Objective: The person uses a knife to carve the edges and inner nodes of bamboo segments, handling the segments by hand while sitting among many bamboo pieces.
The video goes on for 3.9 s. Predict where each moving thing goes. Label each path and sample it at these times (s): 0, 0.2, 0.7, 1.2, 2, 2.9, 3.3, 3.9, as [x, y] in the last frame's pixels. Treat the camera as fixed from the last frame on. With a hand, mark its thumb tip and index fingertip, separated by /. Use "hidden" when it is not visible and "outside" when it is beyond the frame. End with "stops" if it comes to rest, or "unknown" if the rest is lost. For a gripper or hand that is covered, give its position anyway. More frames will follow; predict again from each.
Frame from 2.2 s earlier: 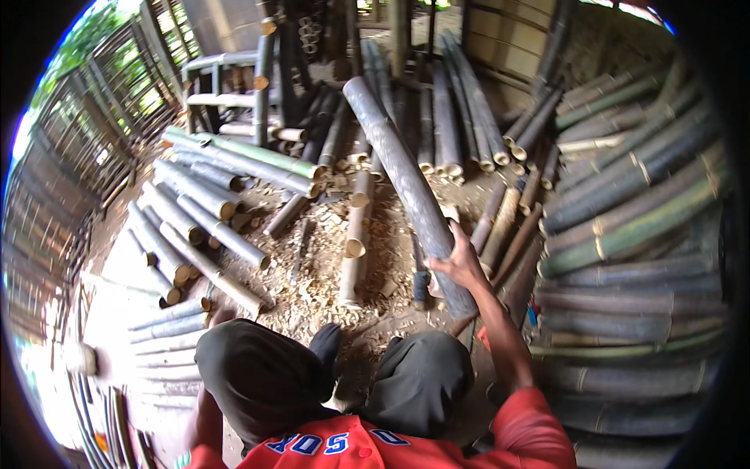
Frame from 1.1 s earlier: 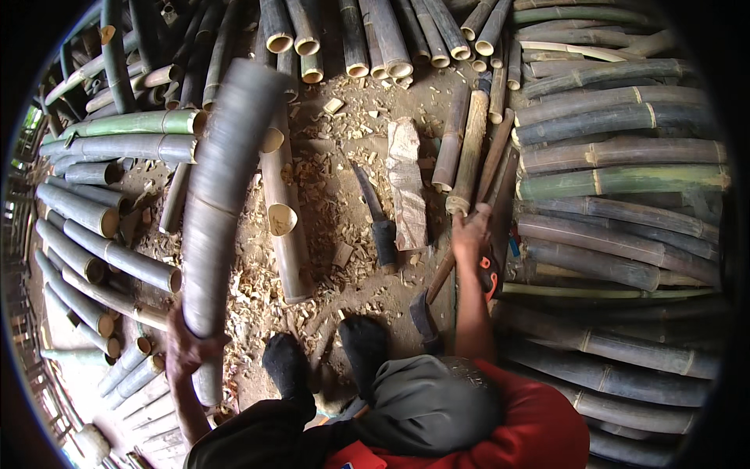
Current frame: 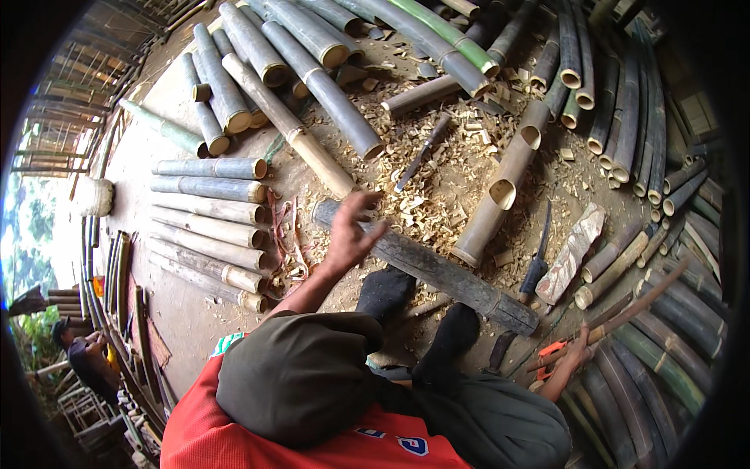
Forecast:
thick dark grey bamboo segment: [428, 265] [428, 265] [428, 265] [428, 265] [428, 265] [428, 265] [425, 267] [416, 220]
tan bamboo segment with carved holes: [504, 184] [504, 184] [504, 184] [504, 184] [504, 184] [486, 316] [418, 316] [423, 264]
long flat brown bamboo strip: [621, 314] [600, 256] [408, 248] [434, 266] [634, 297] [599, 325] stops
left hand: [392, 221]/[386, 197] [287, 169]/[291, 164] [290, 192]/[292, 192] [284, 182]/[283, 182] [445, 225]/[437, 194] [363, 316]/[413, 279] [324, 301]/[360, 279] [340, 146]/[290, 125]
right hand: [586, 321]/[591, 328] [560, 319]/[574, 304] [490, 308]/[500, 280] [448, 291]/[470, 267] [601, 330]/[603, 337] [626, 324]/[601, 286] [536, 322]/[536, 327] [527, 243]/[534, 230]

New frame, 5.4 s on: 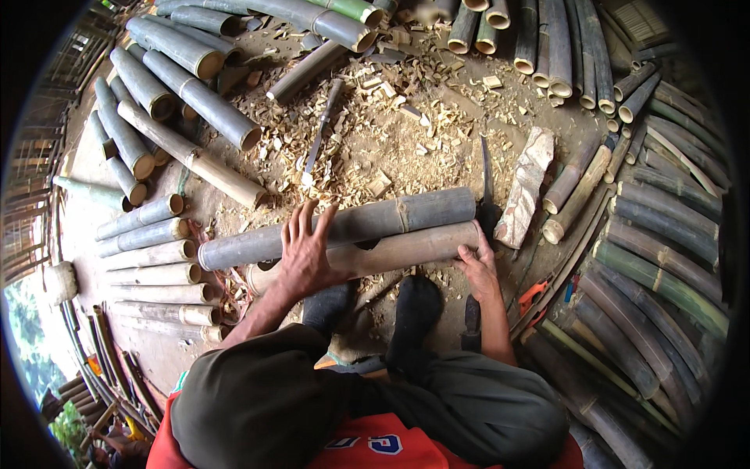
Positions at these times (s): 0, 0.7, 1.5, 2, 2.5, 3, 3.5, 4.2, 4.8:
thick dark grey bamboo segment: [340, 226] [334, 214] [335, 205] [335, 204] [331, 206] [330, 207] [328, 208] [330, 206] [329, 202]
tan bamboo segment with carved holes: [366, 257] [361, 244] [364, 235] [365, 233] [359, 236] stops
short hooked knife with wooden handle: [471, 325] [471, 325] [471, 325] [471, 325] [477, 314] [373, 248] [364, 250] [398, 246] [402, 247]
left hand: [348, 269]/[333, 203] [330, 266]/[313, 204] [326, 256]/[317, 191] [321, 257]/[315, 192] [326, 250]/[318, 191] [326, 258]/[319, 193] stops
right hand: [460, 246]/[472, 221] [462, 228]/[473, 199] [462, 222]/[470, 196] [461, 222]/[469, 197] [465, 329]/[483, 321] [384, 261]/[383, 251] [372, 260]/[378, 249] [405, 252]/[409, 242] [409, 237]/[415, 239]

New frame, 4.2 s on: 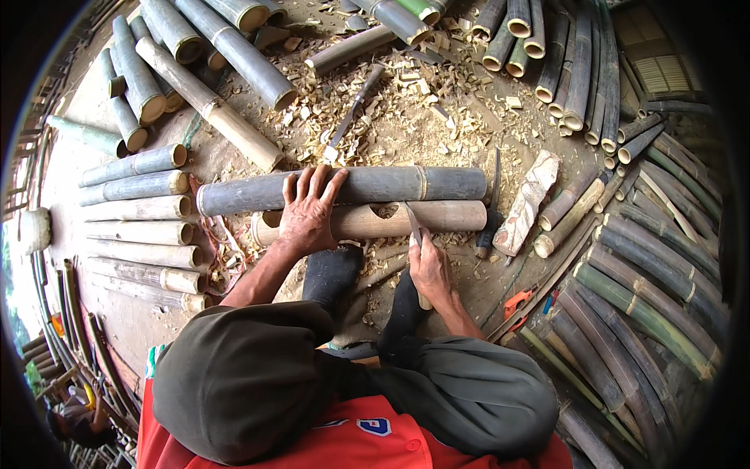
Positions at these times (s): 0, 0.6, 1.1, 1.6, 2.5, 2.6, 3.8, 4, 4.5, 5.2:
thick dark grey bamboo segment: [342, 186] [341, 185] [322, 186] [317, 189] [322, 189] [322, 189] [322, 179] [342, 183] [339, 188] [348, 184]
tan bamboo segment with carved holes: [370, 220] [370, 219] [352, 222] [352, 222] [357, 222] [357, 223] [361, 222] [361, 222] [361, 222] [384, 234]
short hooked knife with wooden handle: [416, 234] [421, 234] [453, 282] [271, 245] [295, 244] [295, 244] [443, 218] [525, 237] [548, 217] [495, 227]
left hand: [330, 238]/[342, 170] [334, 237]/[342, 170] [272, 242]/[247, 177] [276, 245]/[249, 179] [278, 245]/[250, 178] [278, 245]/[250, 178] [274, 228]/[252, 172] [267, 229]/[247, 173] [240, 219]/[238, 172] [342, 208]/[333, 160]
right hand: [413, 242]/[417, 234] [421, 228]/[424, 232] [446, 248]/[447, 251] [284, 248]/[291, 241] [306, 243]/[313, 240] [307, 244]/[314, 242] [439, 198]/[441, 197] [507, 222]/[508, 219] [530, 213]/[530, 210] [485, 219]/[482, 212]

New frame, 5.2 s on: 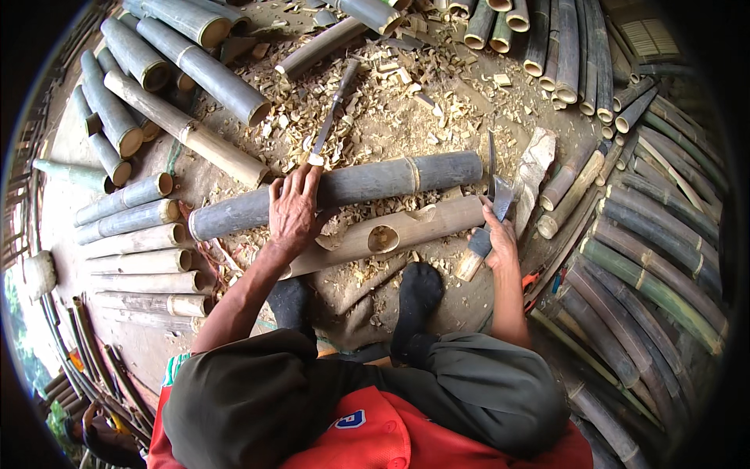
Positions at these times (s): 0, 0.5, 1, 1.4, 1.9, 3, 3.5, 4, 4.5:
thick dark grey bamboo segment: [337, 189] [341, 196] [334, 201] [335, 200] [318, 206] [305, 210] [315, 208] stops
tan bamboo segment with carved holes: [381, 236] [377, 235] [377, 227] [380, 224] [375, 225] [369, 226] [373, 227] [378, 230] [245, 130]
short hooked knife with wooden handle: [495, 215] [492, 210] [494, 194] [496, 190] [461, 201] [352, 247] [364, 244] [476, 264] [471, 307]
left hand: [335, 213]/[319, 167] [332, 239]/[321, 174] [312, 267]/[286, 202] [305, 271]/[279, 204] [306, 268]/[275, 205] [308, 270]/[279, 203] [306, 268]/[279, 203] [311, 266]/[306, 231] [234, 252]/[207, 222]
right hand: [484, 205]/[480, 198] [481, 204]/[478, 187] [481, 185]/[477, 173] [483, 184]/[477, 175] [461, 200]/[458, 192] [373, 256]/[372, 245] [375, 253]/[380, 246] [473, 263]/[476, 258] [476, 281]/[485, 282]

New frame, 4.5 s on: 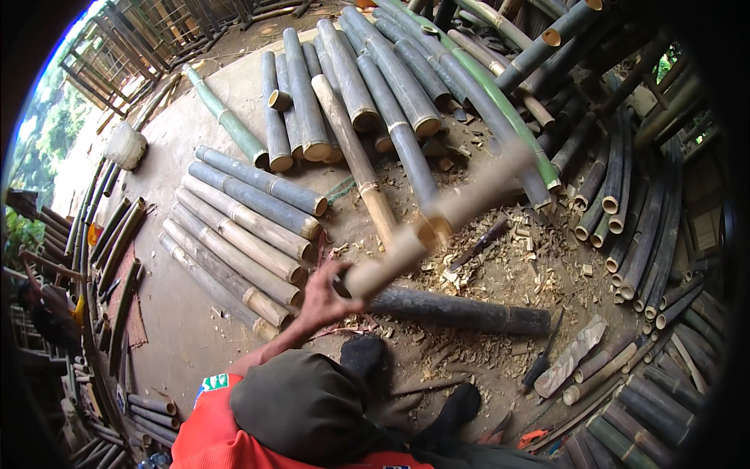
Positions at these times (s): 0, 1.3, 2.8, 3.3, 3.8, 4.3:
tan bamboo segment with carved holes: [436, 226] [286, 170] stops
pale wooden block: [571, 356] [571, 356] [516, 322] [519, 326] [515, 322] [520, 329]
long tan bamboo segment: [357, 162] [357, 162] [367, 170] [353, 115] stops
blue-grey bamboo segment: [398, 129] [398, 129] [398, 129] [413, 143] [407, 105] [407, 105]
slender knife with brown handle: [478, 245] [478, 245] [478, 245] [478, 245] [484, 243] [568, 257]
left hand: [363, 300]/[353, 263] [393, 289]/[393, 303] [402, 207]/[367, 177] [425, 207]/[417, 150] [465, 240]/[461, 221] [512, 321]/[530, 283]
right hand: [493, 424]/[499, 428] [520, 406]/[539, 406] [476, 365]/[509, 360] [480, 370]/[514, 365] [476, 367]/[511, 362] [475, 367]/[509, 363]

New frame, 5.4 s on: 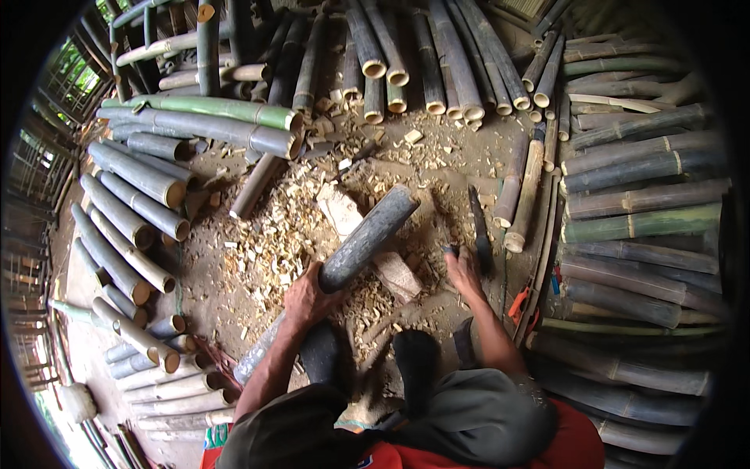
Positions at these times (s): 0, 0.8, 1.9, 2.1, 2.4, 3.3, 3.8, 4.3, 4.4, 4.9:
thick dark grey bamboo segment: [328, 277] [338, 276] [333, 282] [332, 282] [327, 282] [288, 258] [283, 298] [284, 302] [285, 300] [281, 305]
long knife with black wrapped handle: [449, 244] [482, 195] [404, 232] [474, 202] [446, 227] [449, 231] [449, 231] [450, 230] [456, 231] [412, 268]
pale wooden block: [369, 242] [369, 242] [369, 242] [369, 242] [369, 242] [398, 240] [370, 284] stops
left hand: [344, 297]/[317, 271] [339, 297]/[314, 289] [337, 300]/[311, 280] [334, 300]/[312, 274] [318, 270]/[306, 257] [260, 285]/[260, 257] [273, 304]/[274, 284] [305, 314]/[305, 278] [305, 308]/[308, 279] [310, 311]/[310, 287]
right hand: [440, 253]/[454, 247] [462, 203]/[466, 215] [423, 232]/[436, 232] [455, 213]/[469, 215] [445, 248]/[466, 233] [414, 267]/[412, 265] [414, 283]/[420, 278] [450, 249]/[469, 235] [454, 262]/[474, 246] [427, 304]/[435, 285]

